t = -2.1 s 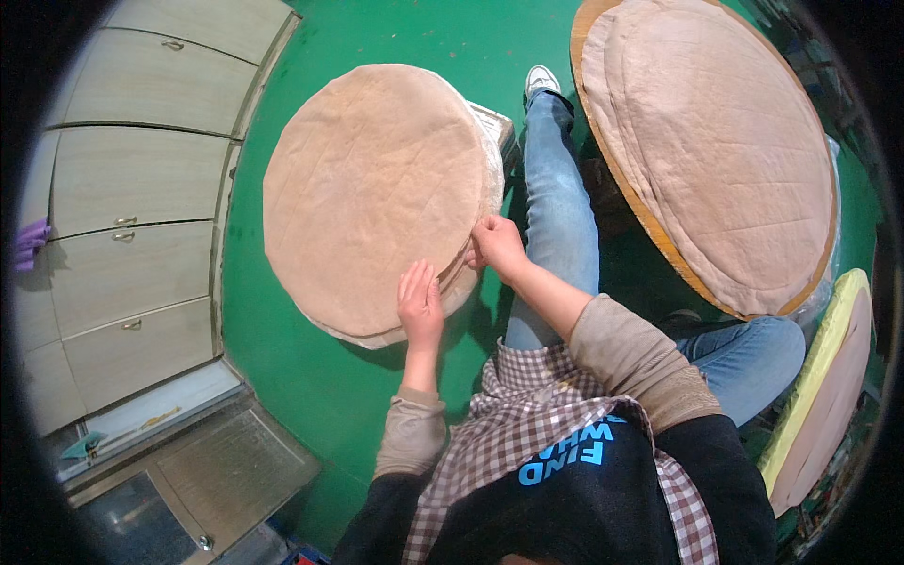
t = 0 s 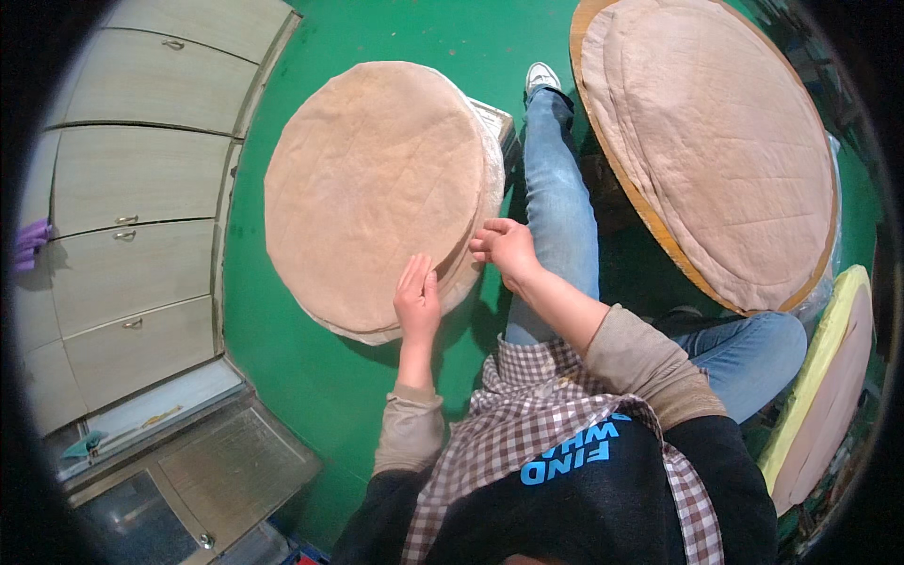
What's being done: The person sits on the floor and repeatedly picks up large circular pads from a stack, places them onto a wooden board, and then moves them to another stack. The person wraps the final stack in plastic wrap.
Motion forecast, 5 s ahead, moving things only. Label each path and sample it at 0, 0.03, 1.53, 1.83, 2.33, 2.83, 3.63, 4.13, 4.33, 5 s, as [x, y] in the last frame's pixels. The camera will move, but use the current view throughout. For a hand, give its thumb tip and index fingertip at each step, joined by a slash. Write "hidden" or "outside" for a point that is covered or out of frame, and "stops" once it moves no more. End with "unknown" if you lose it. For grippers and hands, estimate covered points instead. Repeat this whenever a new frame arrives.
bunch of round beige pads: [720, 150] [720, 150] [720, 150] [720, 150] [720, 150] [720, 150] [733, 146] [752, 136] [741, 152] [764, 138]
left hand: [431, 273]/[428, 258] [431, 273]/[429, 258] [444, 282]/[435, 260] [449, 290]/[437, 262] [446, 291]/[438, 266] [450, 291]/[440, 270] [684, 214]/[684, 205] [652, 202]/[646, 187] [659, 202]/[658, 193] [670, 195]/[668, 179]
right hand: [479, 232]/[480, 226] [478, 233]/[479, 227] [467, 239]/[462, 244] [460, 233]/[467, 245] [465, 241]/[472, 245] [468, 242]/[479, 259] [705, 266]/[716, 235] [761, 252]/[758, 234] [773, 270]/[777, 246] [804, 256]/[803, 225]

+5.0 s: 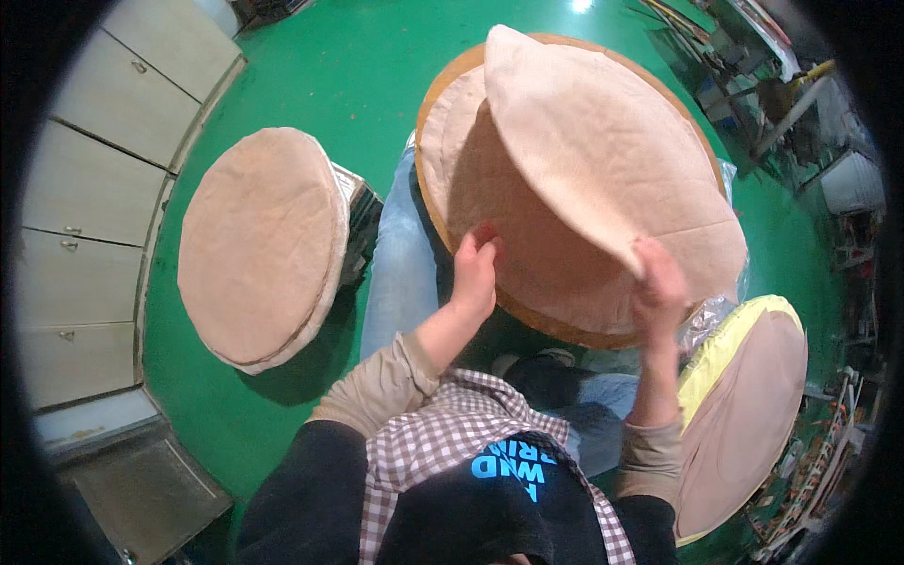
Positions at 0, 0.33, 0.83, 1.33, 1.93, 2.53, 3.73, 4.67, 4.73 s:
bunch of round beige pads: [607, 172] [588, 182] [602, 154] [621, 147] [578, 171] [599, 162] [605, 190] [599, 179] [600, 175]
left hand: [495, 240]/[496, 226] [474, 206]/[493, 202] [501, 205]/[515, 200] [476, 234]/[462, 224] [502, 224]/[509, 215] [497, 222]/[487, 209] [554, 241]/[565, 237] [526, 216]/[530, 207] [521, 223]/[516, 206]
right hand: [650, 278]/[642, 247] [620, 270]/[618, 264] [630, 254]/[626, 232] [649, 223]/[644, 201] [570, 280]/[571, 255] [636, 287]/[627, 263] [605, 294]/[610, 269] [583, 267]/[584, 243] [597, 253]/[593, 237]

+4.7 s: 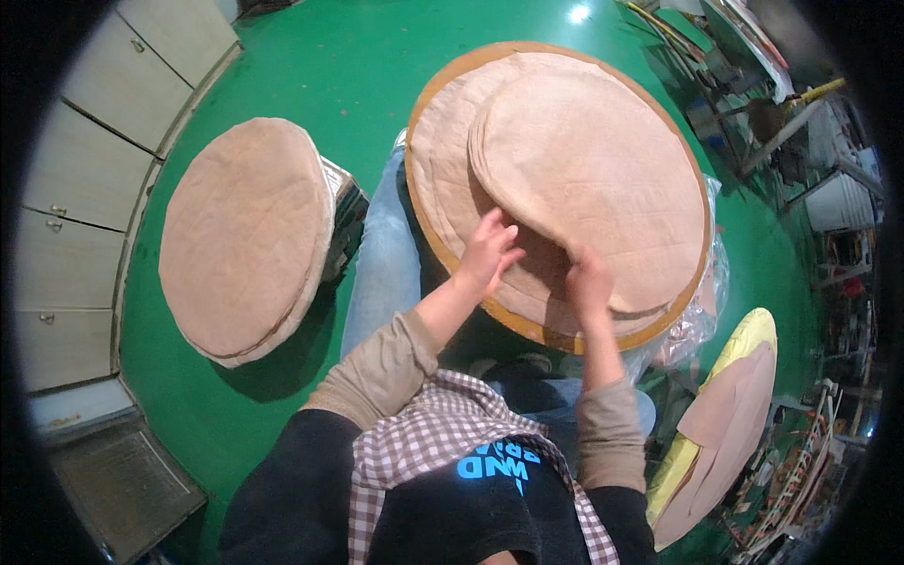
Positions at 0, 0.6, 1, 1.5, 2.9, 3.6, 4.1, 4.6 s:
bunch of round beige pads: [586, 184] [557, 183] [564, 195] [564, 186] [563, 187] [557, 180] stops
left hand: [507, 227]/[501, 210] [456, 211]/[463, 207] [456, 213]/[454, 203] [450, 210]/[449, 200] [466, 227]/[458, 207] [464, 219]/[481, 208] [466, 232]/[467, 208] [470, 226]/[457, 209]
right hand: [579, 260]/[576, 244] [536, 278]/[535, 259] [501, 288]/[517, 268] [681, 428]/[702, 420] [529, 279]/[529, 258] [544, 281]/[537, 263] [527, 286]/[526, 266] [557, 270]/[551, 250]

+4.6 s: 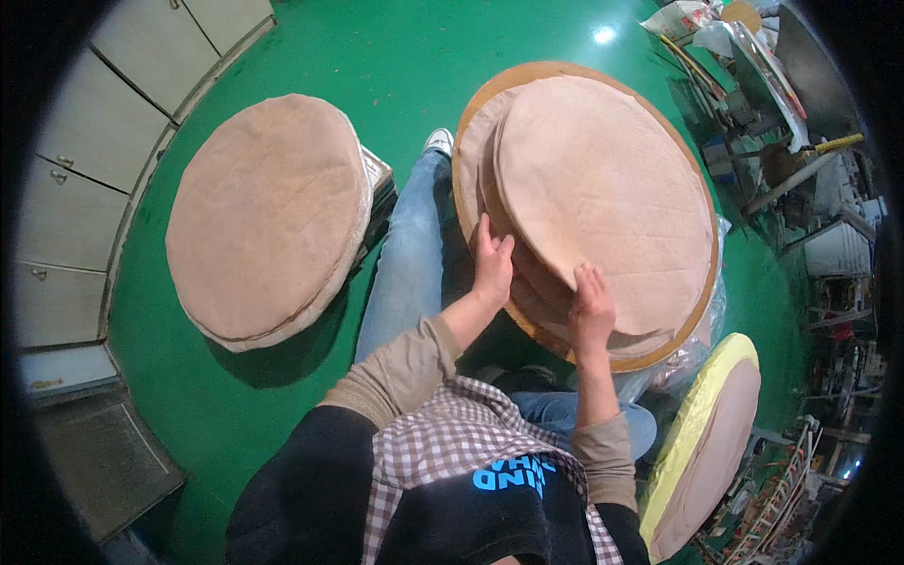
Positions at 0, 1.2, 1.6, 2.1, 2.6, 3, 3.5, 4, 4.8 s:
bunch of round beige pads: [600, 203] [597, 232] [591, 241] [600, 234] [569, 230] [458, 190] [263, 218] stops
left hand: [507, 237]/[493, 219] [488, 241]/[486, 220] [458, 260]/[462, 246] [456, 222]/[457, 201] [434, 213]/[440, 204] [353, 124]/[357, 124] [193, 313]/[195, 315] [196, 306]/[179, 302] [191, 308]/[178, 301]
right hand: [586, 289]/[583, 270] [598, 358]/[575, 335] [620, 342]/[619, 332] [610, 351]/[613, 341] [623, 334]/[622, 332] [565, 337]/[559, 322] [357, 189]/[369, 189] [358, 196]/[370, 200] [348, 206]/[368, 194]

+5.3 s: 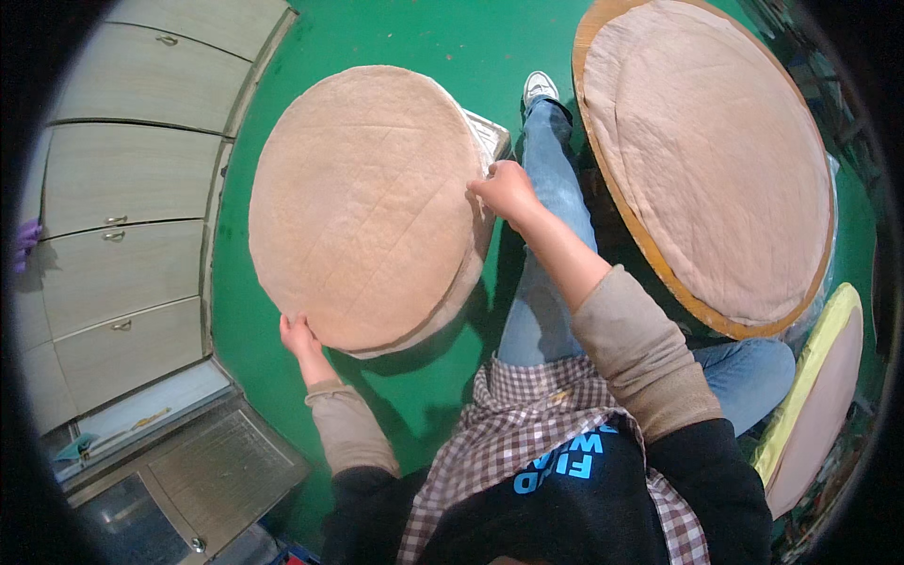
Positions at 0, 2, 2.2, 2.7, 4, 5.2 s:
left hand: [303, 313]/[287, 311] [359, 297]/[333, 281] [444, 299]/[427, 270] [432, 288]/[421, 271] [444, 294]/[429, 268] [442, 300]/[433, 272]
right hand: [474, 184]/[487, 189] [503, 198]/[503, 193] [518, 218]/[510, 212] [479, 225]/[477, 218] [469, 223]/[475, 212] [462, 227]/[482, 208]

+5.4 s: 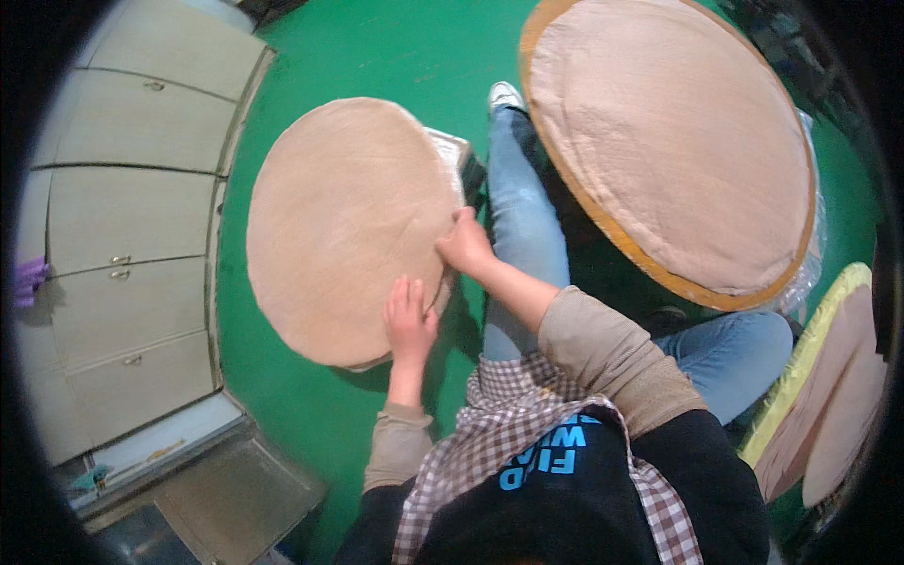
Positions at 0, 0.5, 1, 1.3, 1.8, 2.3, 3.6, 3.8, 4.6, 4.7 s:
bunch of round beige pads: [678, 145] [678, 145] [687, 123] [718, 111] [712, 136] [715, 97] [712, 142] [719, 115] [722, 128] [723, 127]
left hand: [430, 311]/[419, 281] [607, 224]/[608, 219] [631, 225]/[631, 211] [632, 191]/[622, 174] [675, 192]/[677, 186] [581, 185]/[559, 170] [621, 179]/[603, 161] [647, 187]/[632, 165] [692, 167]/[689, 159] [697, 173]/[694, 165]
right hand: [440, 244]/[457, 216] [653, 282]/[673, 236] [717, 209]/[711, 205] [750, 219]/[748, 200] [718, 245]/[715, 221] [747, 228]/[740, 205] [736, 257]/[731, 232] [749, 219]/[747, 192] [719, 226]/[726, 201] [726, 221]/[730, 197]

